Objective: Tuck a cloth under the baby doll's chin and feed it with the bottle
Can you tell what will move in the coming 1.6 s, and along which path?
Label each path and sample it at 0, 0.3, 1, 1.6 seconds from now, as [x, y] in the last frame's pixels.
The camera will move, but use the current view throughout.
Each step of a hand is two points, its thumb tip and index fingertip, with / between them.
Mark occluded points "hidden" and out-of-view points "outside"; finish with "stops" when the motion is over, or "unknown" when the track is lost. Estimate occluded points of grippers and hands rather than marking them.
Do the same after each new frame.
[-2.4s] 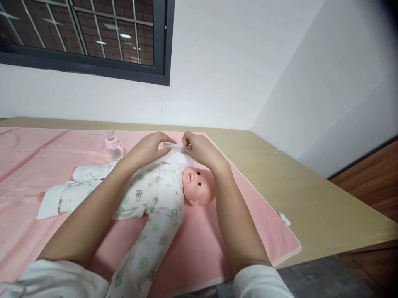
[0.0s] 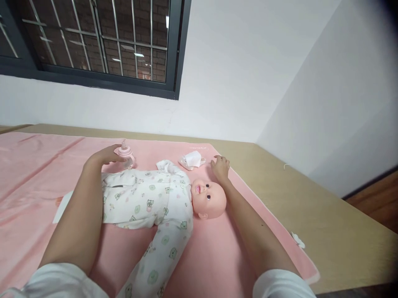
pink baby bottle: [126, 155] [126, 155] [125, 154] [166, 149]
clear bottle cap: hidden [217, 168] [217, 170] [218, 148]
left hand: [128, 160]/[126, 150] [129, 160]/[126, 153] [132, 156]/[122, 149] [168, 155]/[168, 141]
right hand: [214, 160]/[214, 157] [216, 171]/[219, 161] [214, 172]/[224, 165] [211, 150]/[218, 144]

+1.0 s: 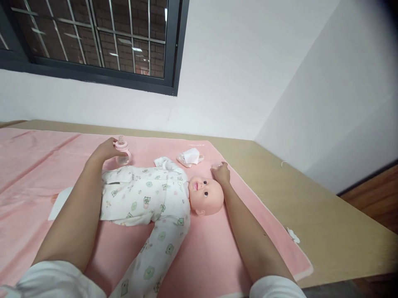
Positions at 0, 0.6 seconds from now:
pink baby bottle: [122, 151] [163, 146]
clear bottle cap: [215, 167] [216, 145]
left hand: [129, 153]/[119, 145] [166, 151]/[165, 137]
right hand: [213, 169]/[222, 162] [209, 146]/[216, 140]

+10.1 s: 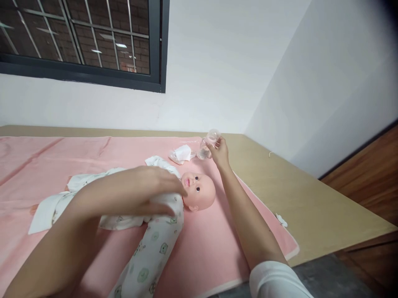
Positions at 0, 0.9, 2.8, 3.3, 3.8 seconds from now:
pink baby bottle: [208, 147] [170, 149] [111, 155] stops
clear bottle cap: [214, 136] [178, 138] [214, 161] stops
left hand: [177, 197]/[185, 188] [173, 159]/[173, 144] [118, 157]/[114, 152] [115, 157]/[108, 153] unknown
right hand: [206, 142]/[213, 136] [164, 152]/[174, 136] [210, 160]/[219, 157] stops

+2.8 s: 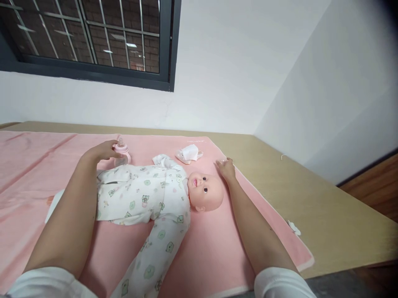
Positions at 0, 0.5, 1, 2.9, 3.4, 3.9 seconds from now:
baby doll in white pajamas: [151, 192] [151, 192] [151, 192] [158, 199] [158, 194] [148, 193]
right hand: [217, 161]/[227, 158] [218, 160]/[227, 158] [219, 159]/[227, 158] [185, 177]/[185, 171] unknown

